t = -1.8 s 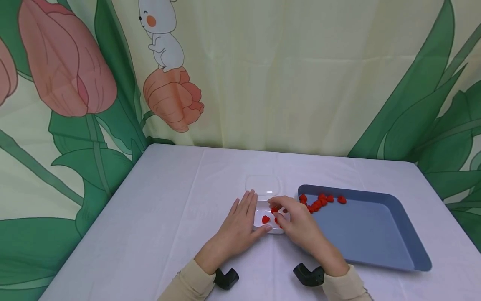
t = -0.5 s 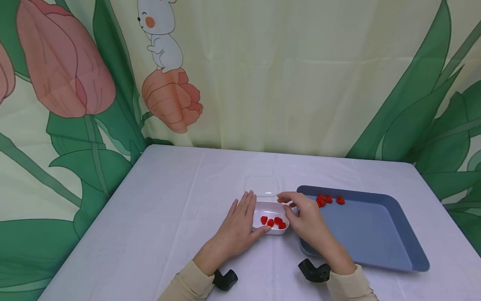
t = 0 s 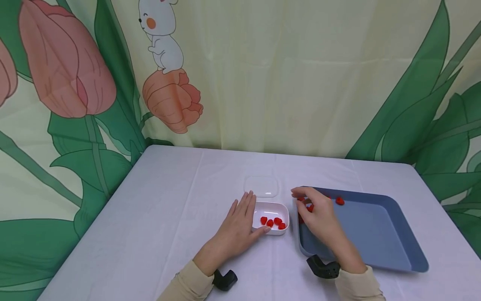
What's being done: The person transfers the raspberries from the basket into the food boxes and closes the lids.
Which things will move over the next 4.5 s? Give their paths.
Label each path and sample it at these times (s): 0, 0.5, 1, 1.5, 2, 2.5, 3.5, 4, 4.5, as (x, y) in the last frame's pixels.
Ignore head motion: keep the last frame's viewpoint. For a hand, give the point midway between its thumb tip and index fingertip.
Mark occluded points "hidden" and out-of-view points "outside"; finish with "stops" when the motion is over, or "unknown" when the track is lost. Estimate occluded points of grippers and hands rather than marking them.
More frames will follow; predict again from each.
right hand: (296, 199) (305, 197) (311, 199) (313, 202) (312, 206) (313, 210) (313, 213) (315, 208) (313, 202)

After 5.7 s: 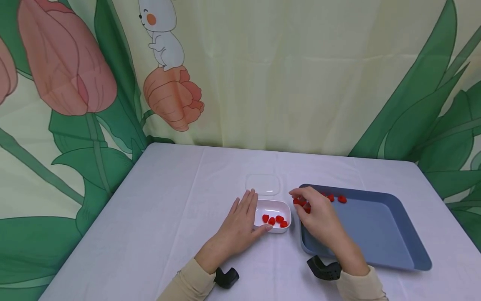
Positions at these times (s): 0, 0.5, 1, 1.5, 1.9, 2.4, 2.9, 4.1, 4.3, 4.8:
red raspberry: (296, 201) (283, 206) (277, 209) stops
right hand: (294, 203) (281, 209) (274, 212) (272, 212) (271, 213) (276, 208) (293, 201) (305, 210) (305, 211) (304, 214)

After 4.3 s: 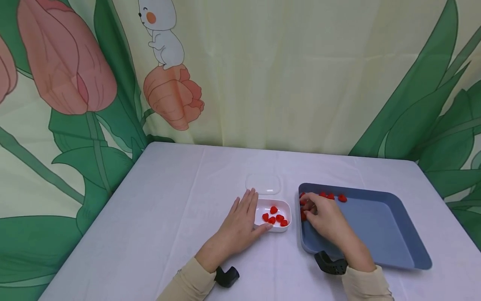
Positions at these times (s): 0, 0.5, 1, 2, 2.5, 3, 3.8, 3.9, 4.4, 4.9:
red raspberry: (304, 217) (304, 214) (306, 212) (305, 208) (305, 203) (302, 199) (285, 203) (282, 203) (274, 205) (268, 207)
right hand: (305, 210) (305, 213) (304, 213) (306, 212) (309, 205) (304, 200) (286, 205) (283, 206) (276, 209) (268, 210)

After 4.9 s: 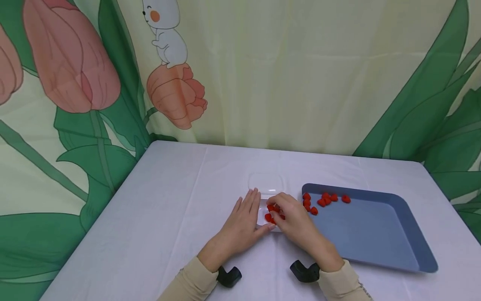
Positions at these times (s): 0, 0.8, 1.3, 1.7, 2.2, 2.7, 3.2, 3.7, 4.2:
right hand: (271, 210) (270, 211) (274, 208) (286, 205) (307, 199) (320, 195) (342, 193) (352, 196) (351, 201)

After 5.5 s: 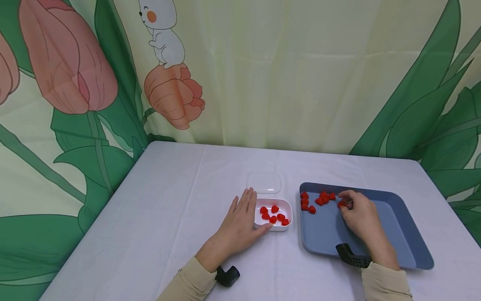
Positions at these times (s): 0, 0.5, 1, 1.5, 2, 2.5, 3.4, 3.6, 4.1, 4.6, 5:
red raspberry: (342, 204) (340, 205) (340, 203) (339, 200) (336, 197) (332, 195) (316, 196) (311, 198) (296, 202) (286, 207) (283, 208)
right hand: (345, 204) (342, 205) (341, 204) (341, 200) (338, 196) (335, 194) (317, 197) (312, 199) (296, 204) (285, 209) (281, 211)

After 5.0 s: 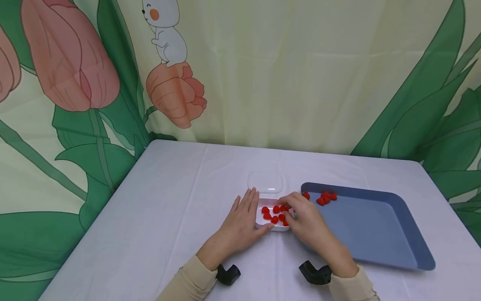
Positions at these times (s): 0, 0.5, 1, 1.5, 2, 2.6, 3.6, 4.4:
right hand: (283, 211) (280, 212) (283, 209) (297, 202) (310, 197) (319, 196) (317, 201) (315, 208)

